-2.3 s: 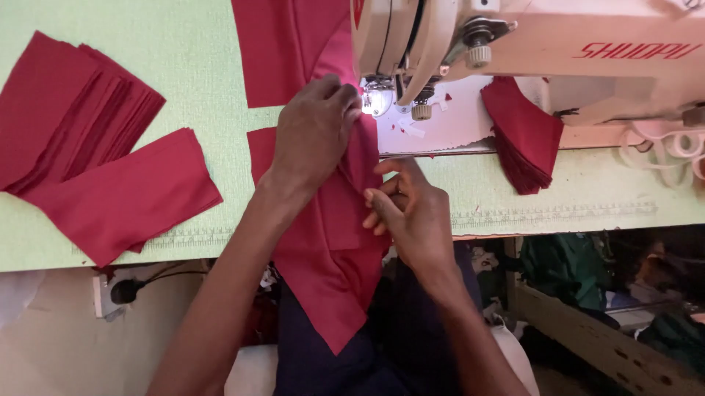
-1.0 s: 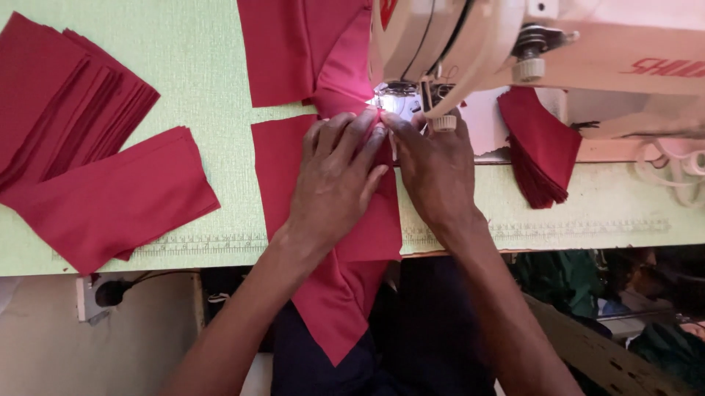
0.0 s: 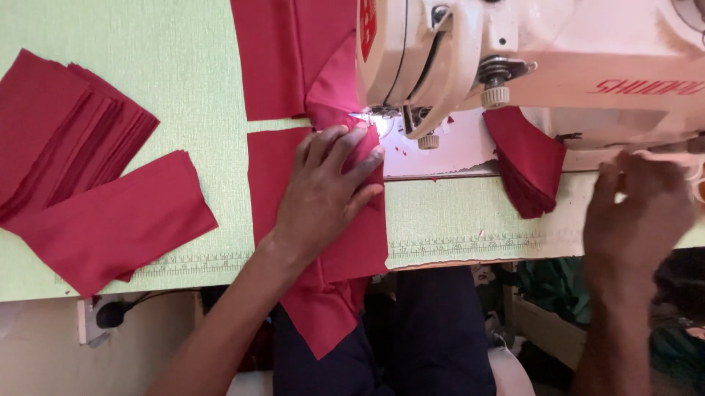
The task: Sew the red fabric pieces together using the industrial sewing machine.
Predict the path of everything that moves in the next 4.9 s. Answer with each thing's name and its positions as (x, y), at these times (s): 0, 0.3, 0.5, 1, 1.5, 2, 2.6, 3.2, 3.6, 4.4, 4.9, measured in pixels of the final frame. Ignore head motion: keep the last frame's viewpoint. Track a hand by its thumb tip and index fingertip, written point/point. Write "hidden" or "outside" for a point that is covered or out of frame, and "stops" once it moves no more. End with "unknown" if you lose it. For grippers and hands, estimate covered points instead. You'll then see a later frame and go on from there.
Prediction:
long red fabric panel: (317, 225) (318, 209) (309, 200) (301, 168) (305, 150) (295, 145) (297, 142) (299, 146) (302, 140) (302, 138) (309, 115)
small curved red fabric piece: (350, 148) (350, 130) (346, 124) (319, 79) (325, 45) (320, 55) (320, 55) (320, 55) (320, 55) (320, 55) hidden
small white label: hidden hidden hidden hidden hidden (429, 155) (396, 166) (371, 149) (368, 148) (370, 139) (359, 98)
left hand: (380, 188)/(378, 152) (375, 175)/(363, 153) (360, 184)/(368, 168) (350, 145)/(358, 134) (337, 104)/(343, 62) (374, 177)/(376, 157) (387, 160)/(385, 156) (354, 160)/(363, 150) (360, 167)/(367, 155) (359, 170)/(369, 149) (353, 121)/(358, 104)
right hand: (612, 159)/(612, 167) (457, 212)/(459, 190) (366, 269)/(365, 235) (350, 249)/(343, 224) (400, 183)/(390, 176) (426, 157)/(426, 157) (409, 168)/(409, 169) (368, 145)/(373, 140) (393, 152)/(390, 148) (386, 154)/(376, 146) (404, 231)/(400, 220)

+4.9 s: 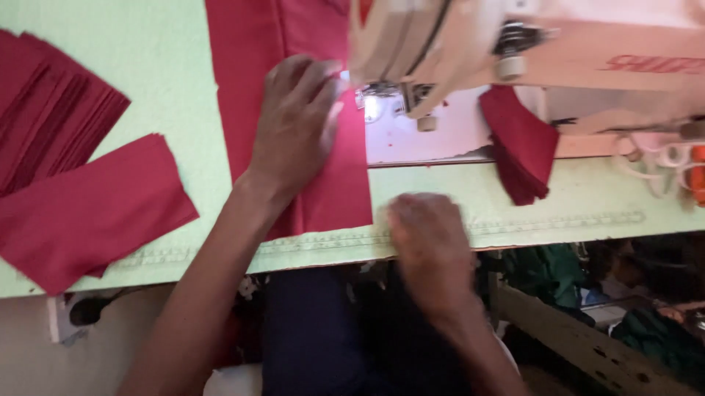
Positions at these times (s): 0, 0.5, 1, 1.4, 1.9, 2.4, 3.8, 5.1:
long red fabric panel: (289, 93) (304, 96) (304, 96) (304, 96) (304, 96) (279, 94) (273, 80) (272, 46)
small curved red fabric piece: (520, 141) (510, 130) (512, 132) (449, 197) (341, 199) (347, 160) (338, 166) (335, 103)
left hand: (337, 102)/(343, 83) (428, 199)/(432, 192) (423, 184)/(427, 182) (443, 165)/(461, 165) (355, 151)/(357, 142) (356, 118)/(351, 112) (355, 169)/(351, 139) (345, 149)/(351, 143)
right hand: (392, 220)/(388, 208) (511, 151)/(518, 146) (528, 136)/(530, 135) (457, 215)/(469, 205) (361, 216)/(357, 209) (365, 180)/(368, 193) (369, 139)/(357, 123) (555, 157)/(544, 139)

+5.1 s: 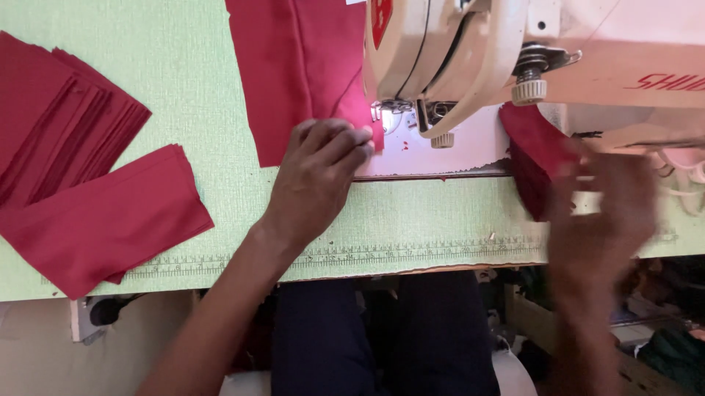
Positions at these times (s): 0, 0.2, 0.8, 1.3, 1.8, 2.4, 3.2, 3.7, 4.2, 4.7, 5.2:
long red fabric panel: (300, 55) (307, 54) (311, 61) (312, 72) stops
long red fabric panel: (110, 218) (110, 218) (110, 218) (110, 218) (108, 276) (230, 327) outside outside outside (352, 298) (353, 281)
small curved red fabric piece: hidden hidden hidden hidden hidden hidden hidden hidden hidden (548, 182) (537, 156)
left hand: (366, 156)/(372, 150) (364, 149)/(376, 135) (360, 151)/(375, 146) (227, 189)/(228, 168) (171, 202)/(162, 202) (327, 242)/(334, 197) (284, 248)/(316, 227) (350, 311)/(381, 297) (176, 168)/(188, 151) (372, 206)/(374, 172) (388, 225)/(379, 182)
right hand: (583, 167)/(571, 148) (673, 169)/(678, 158) (615, 168)/(619, 169) (403, 199)/(400, 193) (397, 202)/(394, 199) (340, 242)/(339, 235) (424, 384)/(451, 391) outside outside (423, 338)/(417, 339) (532, 166)/(543, 162)

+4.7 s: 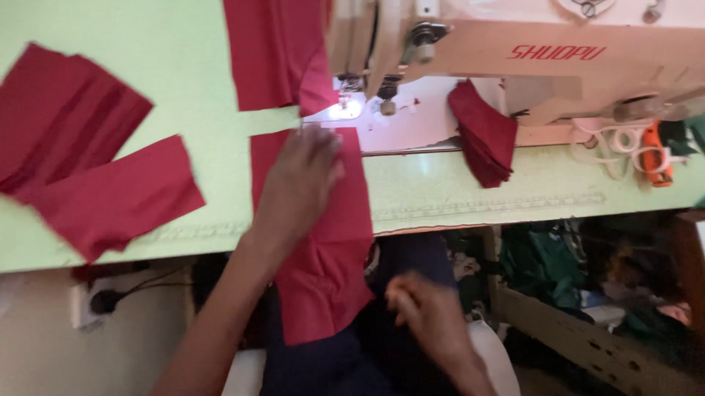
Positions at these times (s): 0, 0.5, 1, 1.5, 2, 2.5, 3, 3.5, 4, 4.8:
long red fabric panel: (314, 225) (314, 212) (313, 192) (313, 192) (313, 192) (313, 192) (313, 192) (313, 192) (327, 201) (318, 197)
small curved red fabric piece: (485, 132) (481, 118) (431, 176) (447, 180) (439, 176) (493, 155) (390, 183) (345, 159) (358, 149) (343, 133)
small curved red fabric piece: hidden hidden hidden hidden (438, 189) (444, 164) (439, 147) stops
left hand: (339, 168)/(337, 135) (352, 181)/(343, 143) (418, 183)/(420, 180) (407, 169)/(404, 149) (432, 170)/(432, 151) (439, 160)/(433, 131) (390, 198)/(379, 181) (335, 146)/(343, 106) (349, 127)/(354, 109) (367, 159)/(361, 131)
right hand: (394, 292)/(389, 294) (477, 128)/(486, 122) (444, 195)/(449, 180) (453, 170)/(464, 166) (436, 156)/(438, 157) (517, 138)/(514, 147) (399, 187)/(406, 174) (376, 192)/(379, 182) (374, 185)/(374, 176) (376, 170)/(373, 164)

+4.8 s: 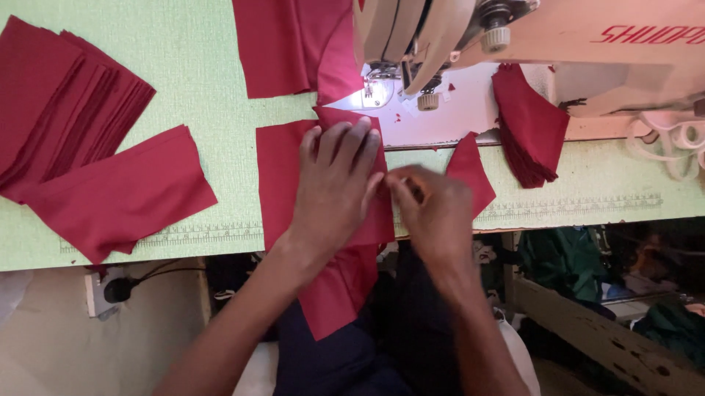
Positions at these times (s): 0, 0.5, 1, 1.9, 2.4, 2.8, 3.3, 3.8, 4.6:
long red fabric panel: (325, 218) (313, 209) (311, 200) (313, 169) (319, 139) (315, 139) (311, 103) (311, 103) (317, 126)
small curved red fabric piece: (355, 143) (344, 133) (346, 123) (346, 81) (347, 45) (328, 24) stops
small white label: hidden hidden hidden hidden hidden hidden (444, 78) (399, 138) (379, 117)
left hand: (382, 164)/(376, 132) (376, 157)/(369, 116) (375, 150)/(369, 112) (365, 139)/(370, 130) (354, 58)/(356, 18) (359, 154)/(366, 134) (371, 134)/(376, 116) (398, 131)/(398, 129) (374, 155)/(378, 123)
right hand: (391, 176)/(388, 169) (391, 122)/(374, 108) (649, 135)/(658, 126) (361, 253)/(357, 225) (379, 196)/(374, 185) (436, 75)/(439, 67) (443, 80)/(444, 86) (405, 145)/(405, 133) (393, 111)/(391, 122)

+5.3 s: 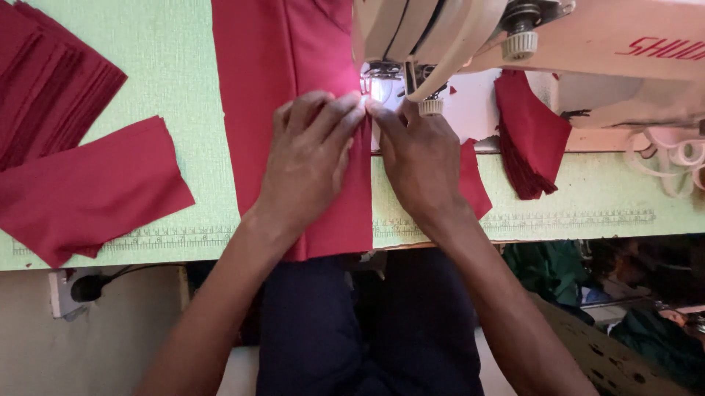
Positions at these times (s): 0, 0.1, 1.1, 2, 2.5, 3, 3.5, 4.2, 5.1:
long red fabric panel: (297, 110) (295, 89) (320, 69) (310, 70) (311, 67) (297, 64) (301, 39) (289, 12) (300, 3)
small curved red fabric piece: (471, 185) (471, 185) (429, 197) (376, 131) (378, 140) (362, 138) (359, 114) (341, 53) (344, 52)
small white label: (363, 100) (355, 75) (364, 26) (364, 26) (364, 26) (364, 26) (364, 26) hidden hidden
left hand: (349, 139)/(363, 105) (350, 115)/(359, 94) (421, 172)/(439, 164) (379, 100)/(378, 80) (386, 135)/(383, 112) (375, 142)/(375, 109) (382, 133)/(385, 115) (347, 104)/(364, 87) (250, 178)/(262, 151)
right hand: (385, 123)/(371, 104) (381, 132)/(378, 106) (426, 214)/(445, 193) (393, 159)/(394, 169) (402, 132)/(393, 121) (393, 117)/(379, 92) (445, 151)/(435, 122) (649, 140)/(653, 142) (401, 174)/(406, 176)

